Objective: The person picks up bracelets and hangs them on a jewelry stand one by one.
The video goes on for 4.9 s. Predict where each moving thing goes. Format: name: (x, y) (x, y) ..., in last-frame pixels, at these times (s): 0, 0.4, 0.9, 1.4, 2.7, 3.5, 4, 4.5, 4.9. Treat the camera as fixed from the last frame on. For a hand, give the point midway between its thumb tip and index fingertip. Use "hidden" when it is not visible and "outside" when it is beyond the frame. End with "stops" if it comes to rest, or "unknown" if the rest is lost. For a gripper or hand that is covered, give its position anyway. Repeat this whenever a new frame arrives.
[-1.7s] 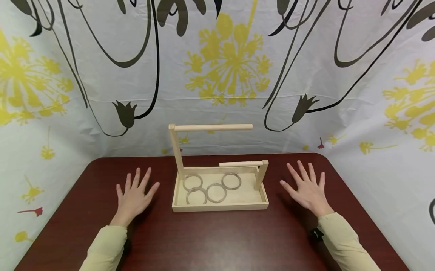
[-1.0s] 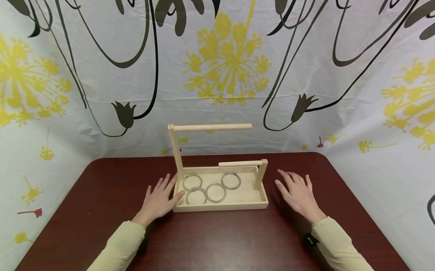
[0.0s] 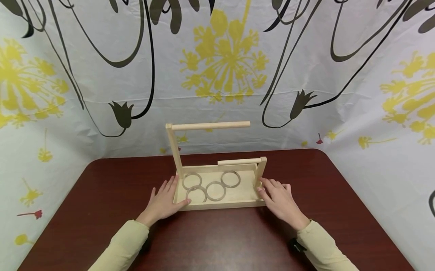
right hand: (262, 184) (247, 186) (234, 188) (224, 188) (195, 192) (199, 192) stops

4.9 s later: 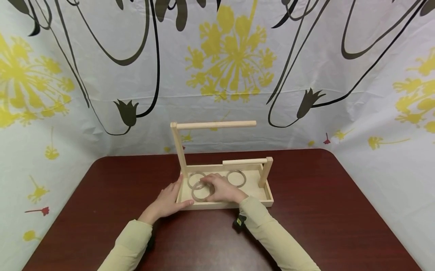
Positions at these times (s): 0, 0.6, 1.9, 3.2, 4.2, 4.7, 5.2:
translucent pale bangle bracelet: (202, 191) (201, 189) (202, 179) (235, 154) (250, 129) (246, 129) (235, 131)
right hand: (206, 191) (204, 189) (206, 179) (240, 155) (253, 129) (248, 128) (237, 130)

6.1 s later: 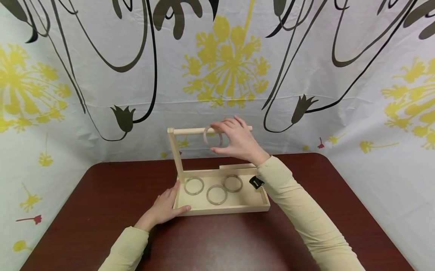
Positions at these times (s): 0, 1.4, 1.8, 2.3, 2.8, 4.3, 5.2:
translucent pale bangle bracelet: (213, 137) (186, 139) stops
right hand: (215, 138) (188, 138) (188, 138) (193, 142) (197, 159) (211, 195) (217, 193)

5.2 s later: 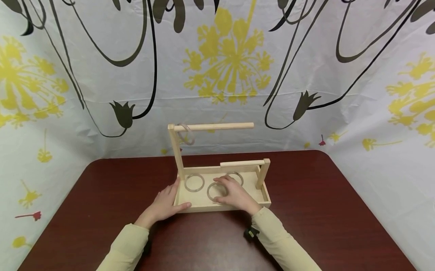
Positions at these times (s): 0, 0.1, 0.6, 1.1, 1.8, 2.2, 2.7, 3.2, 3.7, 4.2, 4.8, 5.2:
translucent pale bangle bracelet: (217, 192) (217, 192) (218, 192) (216, 192) (209, 193) (205, 191) (201, 192) (202, 190) (207, 181) (222, 165) (243, 150) (251, 137)
right hand: (218, 190) (218, 190) (218, 191) (218, 192) (211, 191) (206, 191) (202, 192) (202, 190) (208, 181) (223, 165) (244, 149) (251, 137)

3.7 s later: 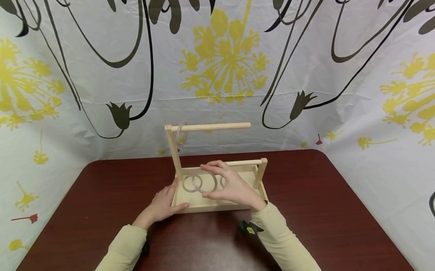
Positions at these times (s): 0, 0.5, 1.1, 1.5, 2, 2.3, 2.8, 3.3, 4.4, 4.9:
translucent pale bangle bracelet: (205, 181) (220, 165) (240, 150) (248, 137) (248, 131) (237, 132) (231, 131) (218, 132) (194, 134) (195, 134)
right hand: (205, 181) (221, 165) (241, 149) (248, 137) (247, 128) (240, 130) (233, 130) (220, 131) (198, 133) (203, 152)

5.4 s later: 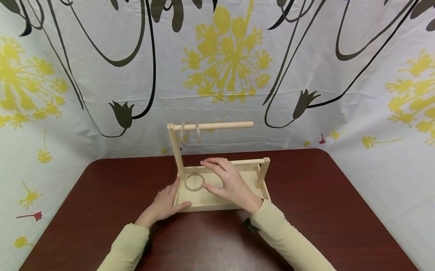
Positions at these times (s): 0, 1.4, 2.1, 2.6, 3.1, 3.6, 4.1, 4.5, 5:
translucent pale bangle bracelet: hidden (232, 180) (226, 186) (221, 189) (215, 188) (209, 184) (223, 156) (239, 135) (244, 130)
right hand: (205, 174) (231, 180) (226, 185) (222, 188) (215, 187) (209, 184) (223, 155) (239, 134) (244, 129)

